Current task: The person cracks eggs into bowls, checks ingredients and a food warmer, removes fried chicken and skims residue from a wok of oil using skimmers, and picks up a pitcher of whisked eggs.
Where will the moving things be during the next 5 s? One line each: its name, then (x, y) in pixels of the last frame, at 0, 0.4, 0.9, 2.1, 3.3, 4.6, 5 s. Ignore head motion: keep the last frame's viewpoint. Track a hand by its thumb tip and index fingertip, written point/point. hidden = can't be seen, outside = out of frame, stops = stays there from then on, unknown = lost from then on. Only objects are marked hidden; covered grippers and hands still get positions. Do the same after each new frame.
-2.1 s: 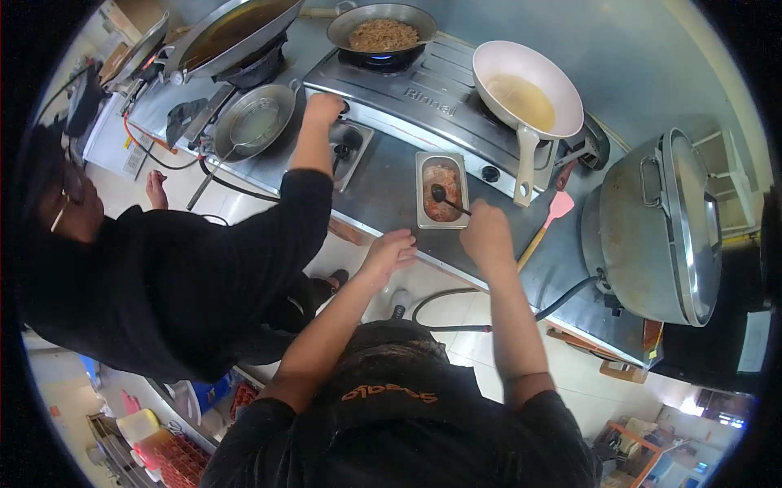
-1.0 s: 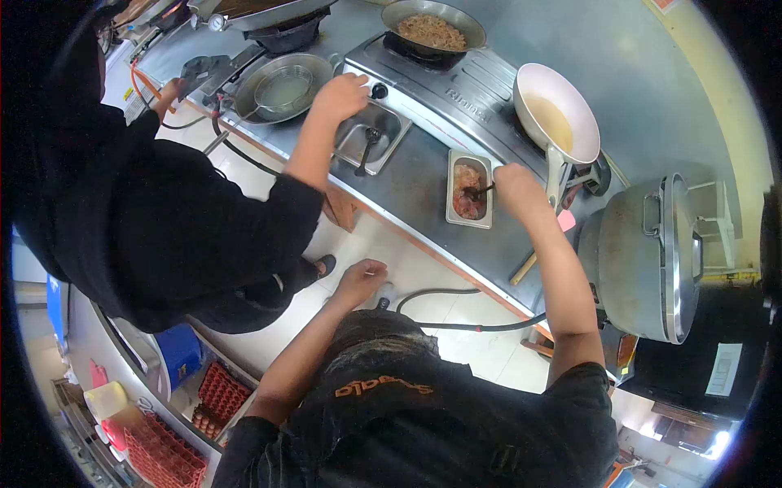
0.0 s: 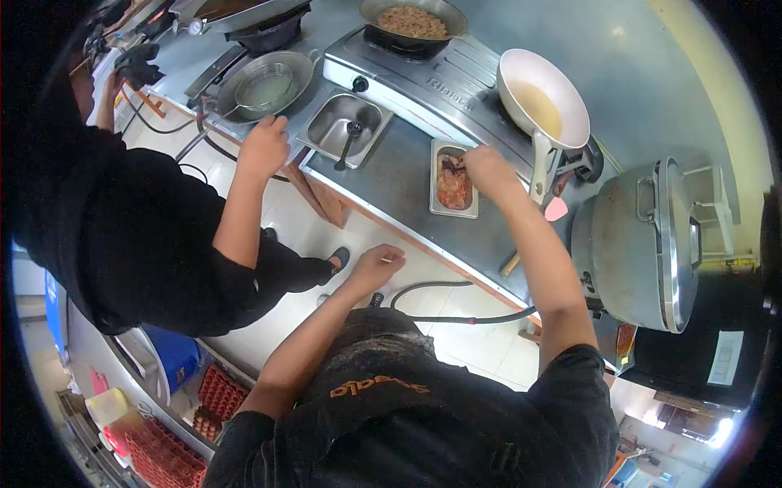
small steel pan of red sauce: (453, 179) (453, 179) (453, 179) (458, 206) outside outside outside
black spoon: (456, 167) (466, 184) (458, 185) (460, 214) outside outside outside
left hand: (402, 262)/(399, 256) (423, 267)/(422, 260) (423, 280)/(420, 271) (453, 240)/(448, 238) outside outside outside
right hand: (476, 167)/(474, 165) (491, 189)/(497, 197) (493, 174)/(501, 183) (487, 230)/(483, 226) outside outside outside

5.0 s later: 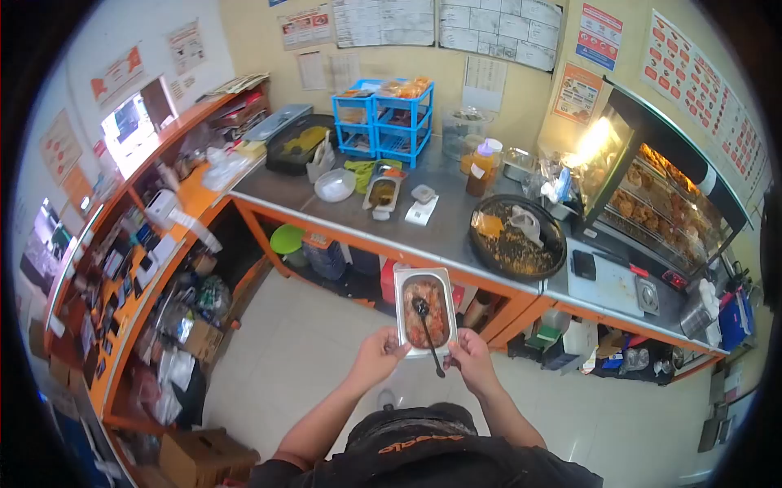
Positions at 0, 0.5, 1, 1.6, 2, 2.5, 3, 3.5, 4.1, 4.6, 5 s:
small steel pan of red sauce: (425, 311) (434, 156) (436, 156) hidden hidden hidden hidden hidden hidden hidden hidden
black spoon: (429, 333) (435, 166) (434, 161) hidden hidden hidden hidden hidden hidden hidden hidden
food warmer sliding glass door: (666, 213) (666, 213) (666, 213) (666, 213) (666, 213) (666, 213) (692, 234) (676, 220) (659, 205) (687, 242) hidden
left hand: (407, 347)/(402, 341) (422, 175)/(418, 179) (422, 165)/(423, 164) (478, 169)/(480, 157) (664, 363)/(667, 348) (628, 368)/(626, 360) (678, 235)/(682, 233) (668, 217)/(669, 216) (629, 198)/(626, 197) (623, 392)/(625, 380) (606, 476)/(603, 472)
right hand: (451, 342)/(448, 339) (447, 169)/(445, 168) (444, 163)/(443, 166) (457, 400)/(465, 402) outside outside (548, 464)/(541, 469) (555, 464)/(552, 469) (566, 467)/(561, 471) outside outside

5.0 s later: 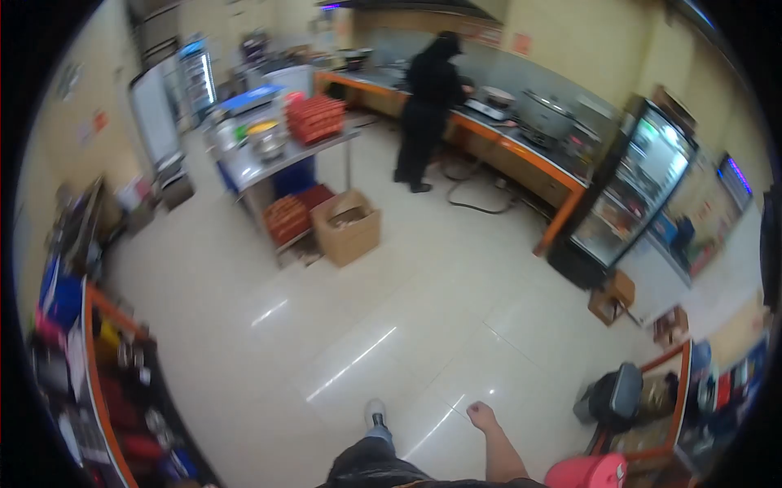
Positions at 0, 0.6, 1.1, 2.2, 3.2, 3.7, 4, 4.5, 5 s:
left hand: (268, 476)/(268, 479) (445, 194)/(444, 197) (338, 249)/(337, 255) (355, 150)/(355, 154) (301, 110)/(301, 112) (282, 96)/(282, 97) unknown
right hand: (470, 411)/(473, 412) (503, 340)/(504, 344) (518, 205)/(518, 207) (368, 107)/(368, 109) (327, 59)/(327, 58) (325, 46)/(329, 44) unknown

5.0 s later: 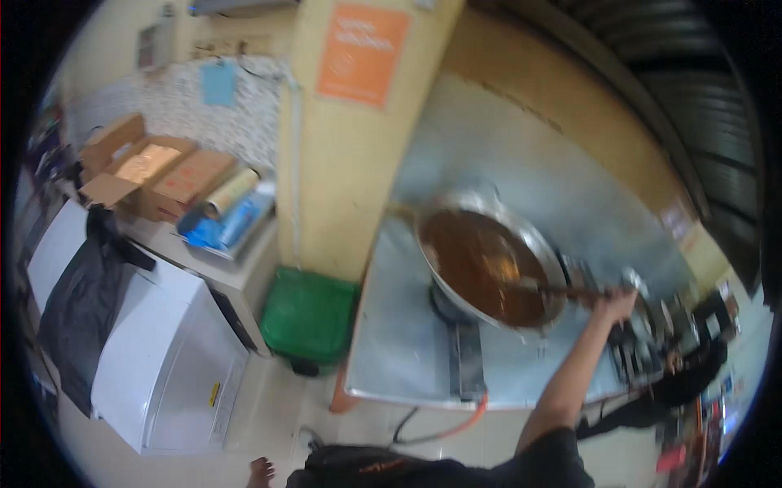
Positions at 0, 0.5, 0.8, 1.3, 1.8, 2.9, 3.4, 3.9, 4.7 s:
wire skimmer with wooden handle: (538, 287) (544, 284) (546, 285) (555, 293) (539, 304) (564, 300) (564, 304) (542, 306) (554, 312)
fried chicken pieces: (499, 266) (507, 270) (506, 273) (511, 272) (493, 279) (514, 270) (515, 277) (496, 278) hidden
left hand: (257, 453)/(265, 455) (308, 470)/(310, 470) (309, 466)/(307, 465) (322, 478)/(323, 477) (281, 401)/(281, 402) (305, 426)/(305, 428) (307, 438)/(306, 438) (311, 452)/(310, 452) (277, 400)/(276, 403)
right hand: (636, 286)/(628, 285) (654, 291)/(646, 299) (653, 294)/(646, 303) (663, 324)/(653, 334) (647, 322)/(637, 330) (668, 345)/(658, 352) (665, 344)/(657, 350) (643, 322)/(635, 327) (633, 319)/(623, 319)

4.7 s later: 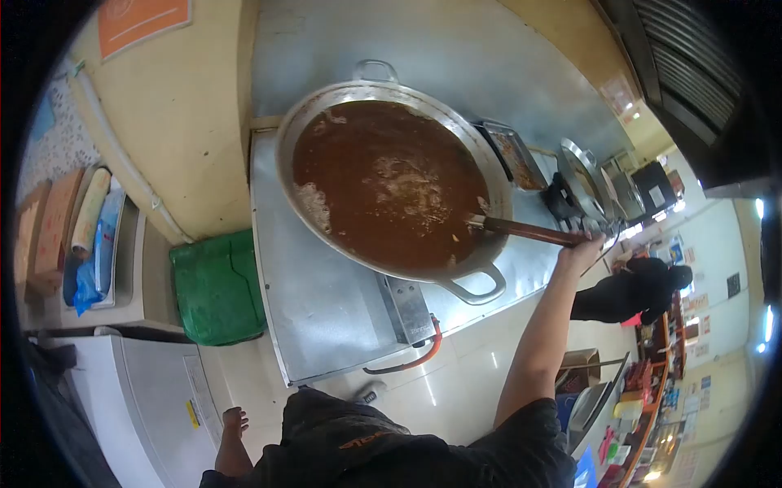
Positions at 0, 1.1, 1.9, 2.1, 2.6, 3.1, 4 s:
fine mesh skimmer with metal handle: hidden (498, 179) (523, 129) (528, 127) (546, 107) (519, 135) (533, 134)
left hand: (240, 408)/(240, 408) (315, 439)/(315, 437) (407, 437)/(407, 435) (387, 427)/(382, 424) (396, 431)/(393, 427) (390, 424)/(386, 422) (472, 378)/(465, 381)
right hand: (604, 236)/(592, 233) (505, 264)/(509, 266) (530, 222)/(530, 223) (550, 214)/(546, 215) (594, 208)/(597, 205) (610, 199)/(608, 194) (638, 185)/(637, 175)

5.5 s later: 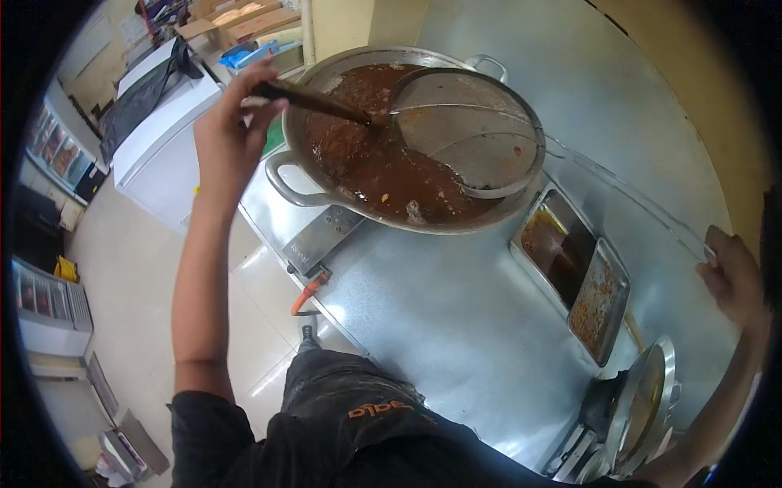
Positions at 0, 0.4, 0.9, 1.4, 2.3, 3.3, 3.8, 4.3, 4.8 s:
wire skimmer with wooden handle: (328, 106) (319, 83) (321, 71) (318, 84) (318, 147) (361, 182) stops
fine mesh skimmer with metal handle: (472, 134) (446, 155) (431, 162) (487, 101) (510, 104) (319, 50) (227, 22) (242, 3) (217, 13)
left hand: (280, 101)/(274, 72) (256, 66)/(255, 39) (266, 48)/(266, 18) (260, 67)/(257, 36) (265, 167)/(259, 131) (150, 267)/(147, 254) (126, 164)/(128, 154) (156, 118)/(160, 111) (168, 87)/(173, 82)
right hand: (709, 264)/(717, 256) (686, 256)/(695, 246) (644, 255)/(657, 235) (662, 296)/(679, 285) (582, 358)/(602, 359) (314, 371)/(335, 391) (129, 241)/(125, 254) (148, 122)/(142, 125) (143, 85)/(140, 87)

